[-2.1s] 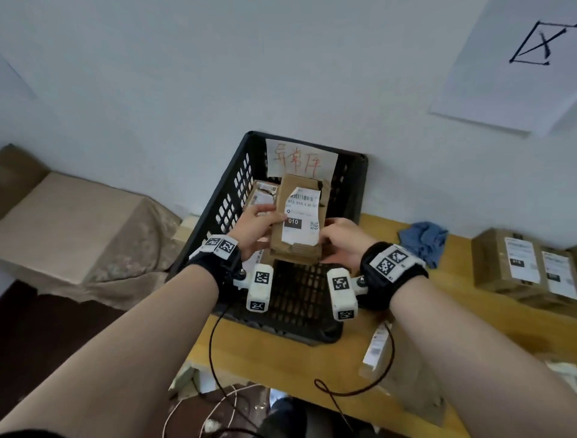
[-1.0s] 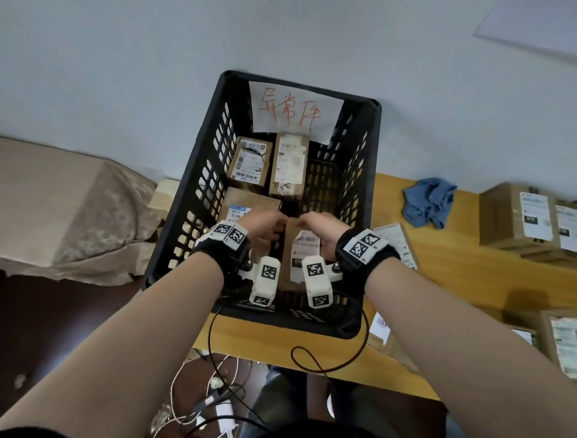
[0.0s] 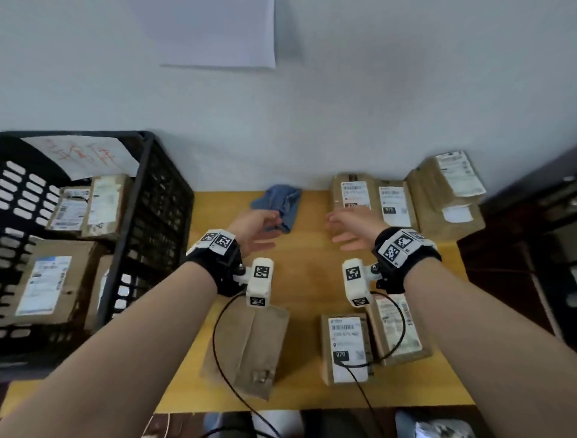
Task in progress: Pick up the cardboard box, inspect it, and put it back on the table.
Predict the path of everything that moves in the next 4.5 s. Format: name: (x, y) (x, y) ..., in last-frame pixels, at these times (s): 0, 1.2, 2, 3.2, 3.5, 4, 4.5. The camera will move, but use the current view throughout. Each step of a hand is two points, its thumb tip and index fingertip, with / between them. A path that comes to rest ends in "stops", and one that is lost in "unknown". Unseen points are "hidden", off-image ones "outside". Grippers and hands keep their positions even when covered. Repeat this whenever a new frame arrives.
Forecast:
small cardboard box with white label: (228, 262) (228, 262) (244, 255) outside hidden hidden hidden
crumpled blue cloth: (279, 204) (278, 208) (304, 212) stops
left hand: (275, 215)/(281, 216) (226, 222)/(230, 217) (226, 248)/(229, 245) outside unknown
right hand: (329, 217)/(326, 216) (281, 224)/(285, 216) (250, 241)/(254, 250) outside unknown

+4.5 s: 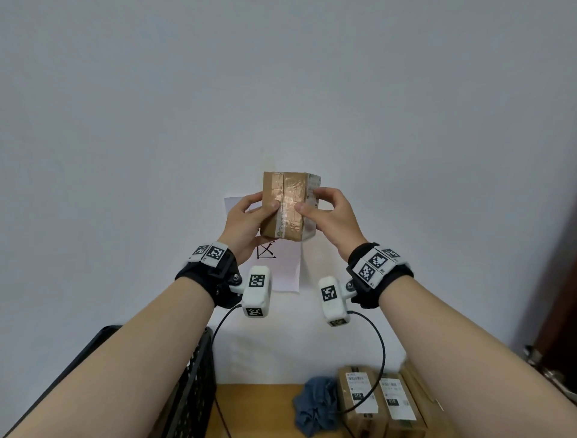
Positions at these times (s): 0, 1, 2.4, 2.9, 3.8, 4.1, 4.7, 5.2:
small cardboard box with white label: (290, 206) (305, 193) (311, 191) (312, 190) (312, 195) (312, 198) (312, 183) (310, 189)
left hand: (276, 204)/(268, 197) (291, 191)/(284, 195) (295, 183)/(294, 179) (295, 182)/(296, 176) (303, 190)/(290, 174) (272, 171)/(292, 183) (289, 189)/(291, 172) (282, 170)/(289, 180)
right hand: (298, 204)/(314, 190) (333, 188)/(340, 183) (332, 184)/(334, 176) (320, 192)/(334, 177) (344, 193)/(335, 180) (342, 192)/(334, 180) (332, 192)/(332, 180) (334, 194)/(342, 169)

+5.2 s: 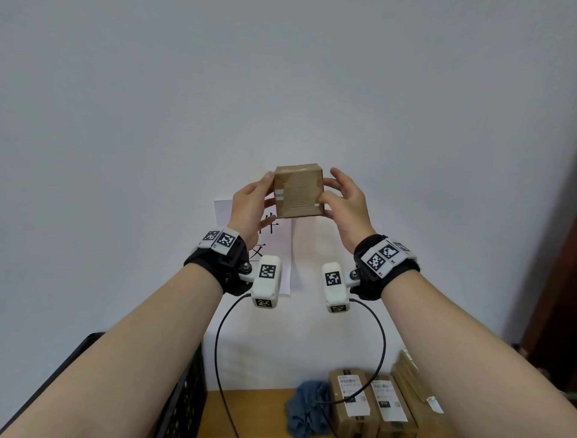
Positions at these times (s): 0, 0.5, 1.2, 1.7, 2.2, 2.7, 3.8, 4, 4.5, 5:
small cardboard box with white label: (298, 191) (302, 187) (297, 185) (291, 232) (272, 356) outside (264, 437) (267, 435) outside (267, 437)
left hand: (270, 172)/(277, 183) (281, 185)/(283, 175) (276, 183)/(275, 193) (267, 215)/(277, 224) (256, 368)/(255, 360) outside outside (254, 436)/(256, 437) outside outside
right hand: (322, 196)/(330, 172) (322, 185)/(320, 175) (333, 199)/(318, 185) (315, 221)/(312, 230) (286, 366)/(288, 358) outside/(267, 433) (267, 427)/(274, 418) (258, 428)/(281, 422) outside/(278, 437) outside

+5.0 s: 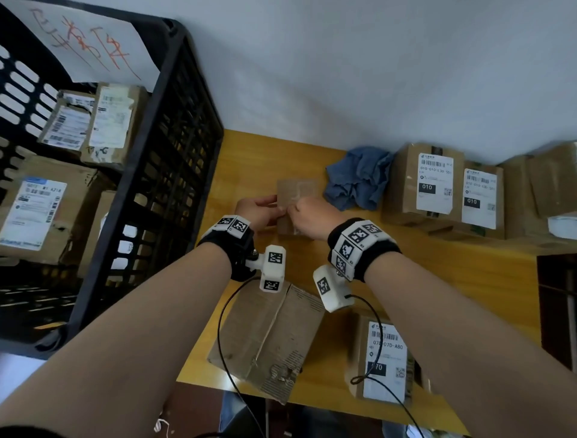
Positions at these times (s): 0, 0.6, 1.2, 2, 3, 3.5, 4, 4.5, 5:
small cardboard box with white label: (297, 205) (301, 204) (294, 203) (296, 200) (300, 200) (299, 204) (288, 196) (294, 196) (298, 194)
left hand: (285, 209)/(279, 199) (279, 200)/(284, 195) (279, 200)/(275, 194) (278, 207)/(271, 205) (288, 205)/(281, 200) (289, 204)/(283, 200) (263, 180)/(262, 174) (285, 195)/(275, 193) (289, 192)/(277, 187)
right hand: (292, 209)/(299, 227) (303, 188)/(310, 181) (292, 190)/(301, 218) (314, 188)/(316, 188) (289, 204)/(296, 204) (305, 190)/(314, 177) (293, 211)/(322, 173) (313, 188)/(304, 172) (291, 181)/(299, 208)

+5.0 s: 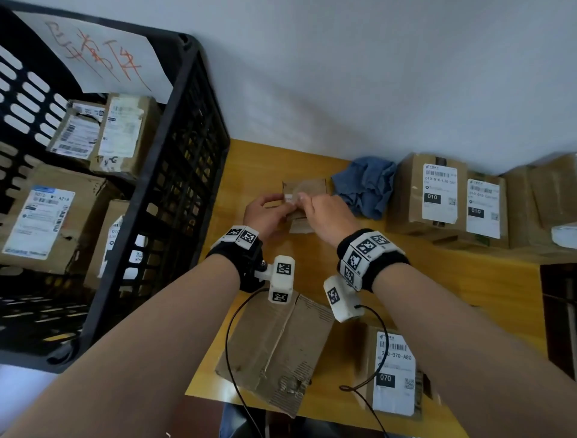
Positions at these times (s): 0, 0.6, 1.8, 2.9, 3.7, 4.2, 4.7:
small cardboard box with white label: (306, 203) (311, 197) (312, 203) (539, 179) (330, 158) (346, 164) (343, 173)
left hand: (297, 202)/(284, 196) (286, 186)/(288, 190) (302, 210)/(289, 196) (505, 196)/(499, 179) (308, 169)/(308, 166) (331, 180)/(324, 170) (288, 217)/(288, 214)
right hand: (300, 191)/(308, 218) (330, 183)/(336, 188) (328, 185)/(318, 183) (554, 205)/(542, 194) (341, 181)/(338, 174) (348, 189)/(353, 181) (345, 239)/(346, 240)

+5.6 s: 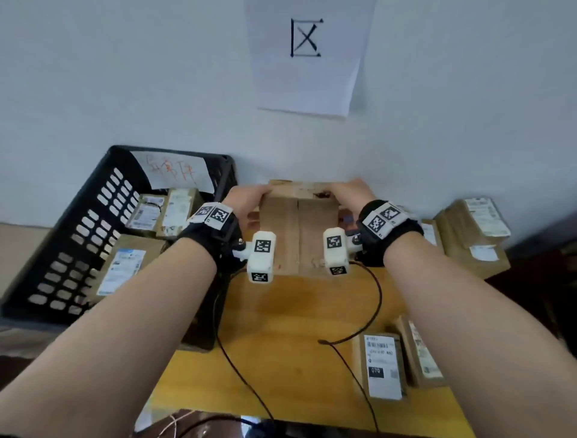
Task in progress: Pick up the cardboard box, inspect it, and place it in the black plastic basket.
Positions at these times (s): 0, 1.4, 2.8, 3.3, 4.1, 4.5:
larger cardboard box with a hole: (298, 228) outside hidden outside outside outside
left hand: (275, 191)/(271, 199) outside outside outside outside outside
right hand: (322, 191)/(327, 200) outside outside outside outside outside

